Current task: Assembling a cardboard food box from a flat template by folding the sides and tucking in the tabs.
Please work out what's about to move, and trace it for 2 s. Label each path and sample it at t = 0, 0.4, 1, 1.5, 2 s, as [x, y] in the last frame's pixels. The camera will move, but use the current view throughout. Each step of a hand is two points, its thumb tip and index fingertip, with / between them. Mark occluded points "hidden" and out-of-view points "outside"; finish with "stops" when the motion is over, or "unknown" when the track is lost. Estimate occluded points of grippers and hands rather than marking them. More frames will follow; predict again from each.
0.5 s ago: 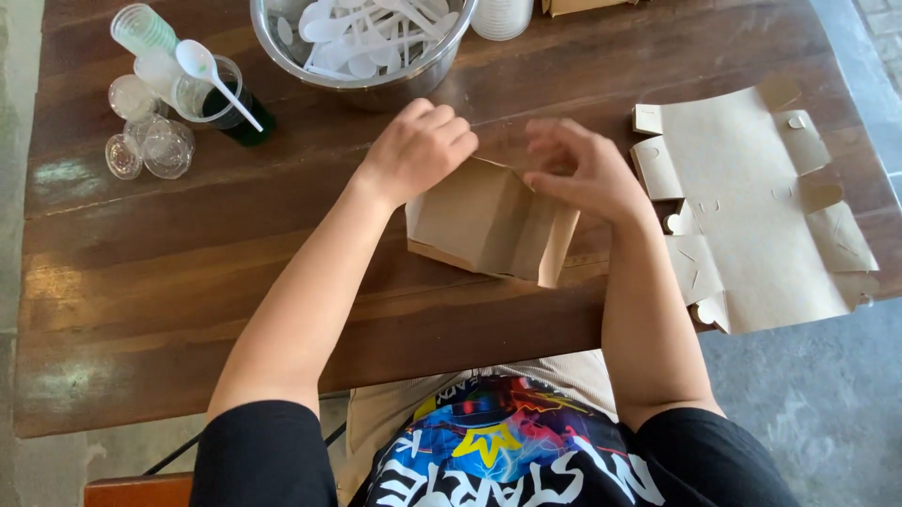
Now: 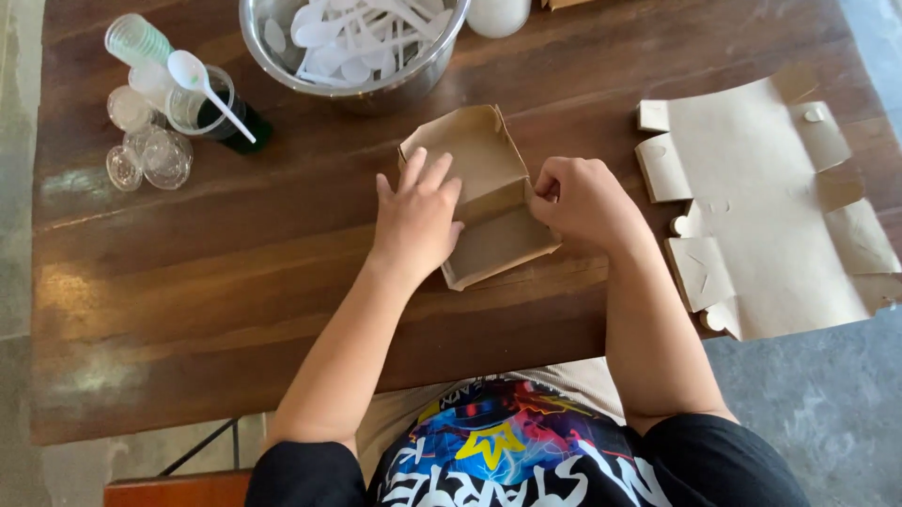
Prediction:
small brown cardboard clamshell box: [479, 197] [479, 208] [477, 203] [552, 162] [561, 150]
left hand: [456, 232]/[456, 188] [446, 213]/[455, 206] [433, 189]/[440, 207] [518, 139]/[523, 152] [528, 133]/[545, 112]
right hand: [535, 206]/[541, 196] [522, 215]/[496, 182] [514, 191]/[497, 182] [589, 141]/[574, 135] [593, 167]/[584, 128]

